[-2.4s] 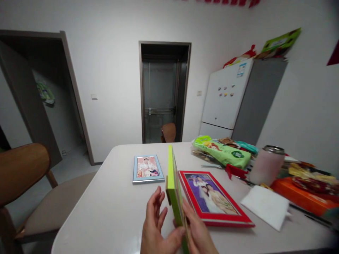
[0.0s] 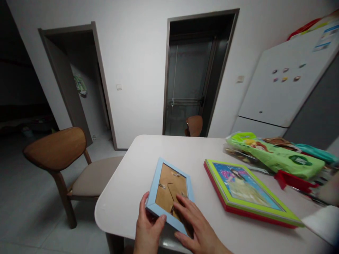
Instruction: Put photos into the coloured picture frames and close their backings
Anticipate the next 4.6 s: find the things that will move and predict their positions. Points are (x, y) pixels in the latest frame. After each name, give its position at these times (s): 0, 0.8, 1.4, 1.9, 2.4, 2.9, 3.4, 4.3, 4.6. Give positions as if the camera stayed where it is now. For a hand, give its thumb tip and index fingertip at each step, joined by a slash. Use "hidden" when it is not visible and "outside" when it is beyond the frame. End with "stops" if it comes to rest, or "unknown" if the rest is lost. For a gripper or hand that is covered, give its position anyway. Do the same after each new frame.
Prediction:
light blue picture frame: (172, 194) (179, 201) (179, 201) (181, 202) (183, 201) (180, 198) (181, 197) (184, 198) (186, 204)
brown backing board with stand: (173, 193) (178, 198) (178, 195) (180, 201) (181, 199) (177, 192) (142, 193) (132, 196) (132, 196)
pink portrait photo with cream back: hidden hidden hidden hidden hidden hidden (180, 195) (161, 185) (156, 197)
left hand: (162, 212)/(148, 193) (172, 234)/(173, 224) (174, 239)/(171, 224) (172, 237)/(171, 224) (173, 237)/(171, 222) (171, 215)/(167, 197) (135, 191)/(136, 191) (154, 186)/(158, 175) (140, 202)/(143, 196)
right hand: (178, 235)/(173, 204) (182, 220)/(177, 221) (166, 196)/(165, 197) (186, 194)/(181, 191) (185, 186)/(180, 183) (187, 201)/(182, 190) (196, 194)/(196, 185) (200, 193)/(201, 180) (204, 200)/(203, 189)

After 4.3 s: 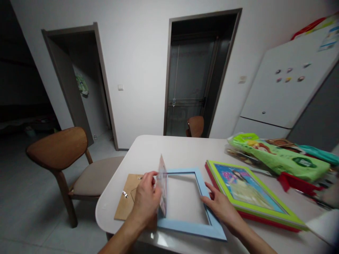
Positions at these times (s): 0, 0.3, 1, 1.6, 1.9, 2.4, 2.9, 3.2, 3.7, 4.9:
brown backing board with stand: (133, 198) (133, 198) (133, 198) (133, 198) (133, 198) (135, 197) (140, 194) (179, 199) (185, 197) (181, 195)
pink portrait photo with cream back: (163, 186) (157, 197) (161, 172) (186, 201) (185, 201) (186, 201) (186, 201) hidden hidden hidden
left hand: (156, 186)/(160, 176) (141, 202)/(144, 196) (157, 189)/(157, 175) (177, 225)/(176, 205) (178, 225)/(181, 212) (127, 224)/(128, 203) (137, 217)/(135, 196) (179, 227)/(174, 200) (183, 220)/(182, 208) (185, 244)/(178, 223)
right hand: (202, 194)/(203, 181) (205, 202)/(204, 190) (170, 180)/(169, 174) (196, 189)/(191, 181) (193, 192)/(192, 179) (146, 218)/(147, 199) (156, 211)/(152, 188) (200, 216)/(192, 194) (203, 219)/(196, 209) (193, 230)/(183, 225)

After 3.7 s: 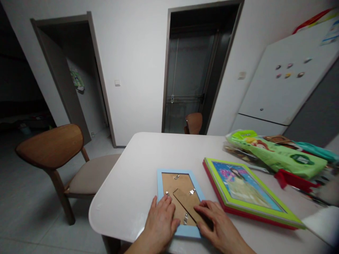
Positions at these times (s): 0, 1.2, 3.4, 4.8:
lime green picture frame: (244, 187) (244, 187) (244, 187) (179, 172)
red picture frame: (244, 214) (244, 214) (244, 214) (178, 176)
light blue picture frame: (181, 200) (179, 200) (214, 178) (177, 155)
brown backing board with stand: (181, 198) (177, 197) (198, 172) hidden
pink portrait photo with cream back: hidden hidden (219, 177) (177, 154)
left hand: (179, 220)/(178, 208) (180, 245)/(174, 224) (213, 209)/(199, 188) (164, 159)/(163, 157)
right hand: (199, 219)/(193, 209) (189, 231)/(178, 226) (219, 185)/(214, 175) (193, 158)/(192, 156)

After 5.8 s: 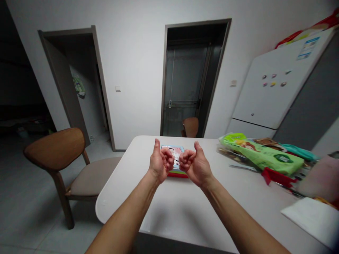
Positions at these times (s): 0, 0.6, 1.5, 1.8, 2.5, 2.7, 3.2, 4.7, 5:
light blue picture frame: (176, 157) (172, 155) (199, 206) (181, 208) (181, 200) (182, 200) (180, 200) (180, 202) (179, 198)
brown backing board with stand: hidden hidden (197, 201) (180, 203) (180, 195) (180, 196) (177, 196) (177, 197) (177, 194)
left hand: (160, 138)/(172, 152) (165, 158)/(170, 172) (211, 243)/(220, 233) (199, 238)/(203, 232) (180, 217)/(178, 197) (164, 205)/(160, 188) stops
right hand: (194, 142)/(186, 156) (173, 160)/(175, 163) (224, 195)/(202, 198) (197, 198)/(190, 193) (195, 196)/(190, 189) (193, 193)/(190, 190) (176, 179)/(174, 179) (176, 190)/(172, 184) (183, 220)/(179, 219)

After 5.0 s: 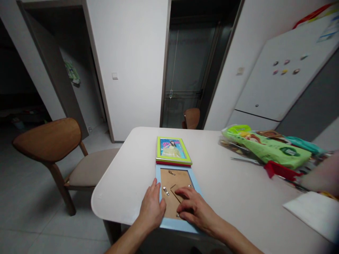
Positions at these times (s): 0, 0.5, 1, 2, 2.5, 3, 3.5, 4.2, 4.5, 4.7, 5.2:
light blue picture frame: (180, 195) (181, 198) (183, 197) (190, 201) (189, 203) (185, 201) stops
brown backing board with stand: (179, 193) (180, 192) (141, 190) (132, 191) (132, 191) (132, 191) (132, 191) (132, 191) (131, 190) (133, 191) (157, 194)
pink portrait photo with cream back: hidden hidden (182, 195) (173, 185) (156, 197) (153, 195) (185, 194) (185, 197) (181, 197) (181, 192) (181, 192)
left hand: (162, 199)/(160, 183) (167, 195)/(162, 183) (133, 183)/(133, 186) (175, 186)/(172, 165) (139, 197)/(142, 184) (161, 225)/(163, 195) (166, 197)/(160, 179) (181, 224)/(179, 205) (157, 225)/(157, 197) (126, 228)/(129, 196) (151, 224)/(152, 198)
right hand: (184, 216)/(180, 215) (187, 200)/(181, 188) (197, 189)/(197, 179) (202, 189)/(202, 176) (205, 194)/(204, 185) (169, 190)/(166, 181) (193, 185)/(188, 175) (194, 187)/(193, 176) (184, 187)/(185, 177) (148, 207)/(148, 189) (179, 215)/(167, 197)

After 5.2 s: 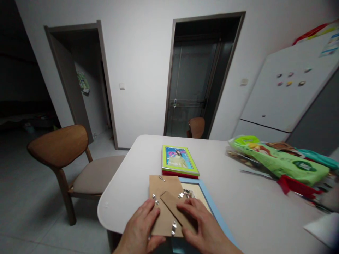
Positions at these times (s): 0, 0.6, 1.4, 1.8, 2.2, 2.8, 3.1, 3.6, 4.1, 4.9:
light blue picture frame: (194, 213) (195, 208) (195, 210) (194, 210) (193, 211) (194, 208) (195, 209) (197, 211) (227, 203) (250, 199)
brown backing board with stand: (168, 205) (197, 205) (197, 206) (194, 205) (192, 207) (194, 202) (196, 203) (203, 209) (251, 207) hidden
pink portrait photo with cream back: (195, 198) hidden hidden hidden hidden hidden hidden hidden hidden (251, 198)
left hand: (159, 238)/(160, 209) (192, 242)/(188, 218) outside/(188, 225) outside/(189, 227) outside/(190, 229) outside/(189, 229) outside/(189, 230) outside/(201, 235) (241, 250)/(207, 201) (244, 233)/(241, 209)
right hand: (188, 229)/(175, 209) (209, 222)/(200, 210) (193, 192)/(189, 189) (183, 181)/(184, 184) (182, 186)/(182, 191) (179, 203)/(176, 206) (207, 236)/(193, 234) (229, 217)/(220, 207) unknown

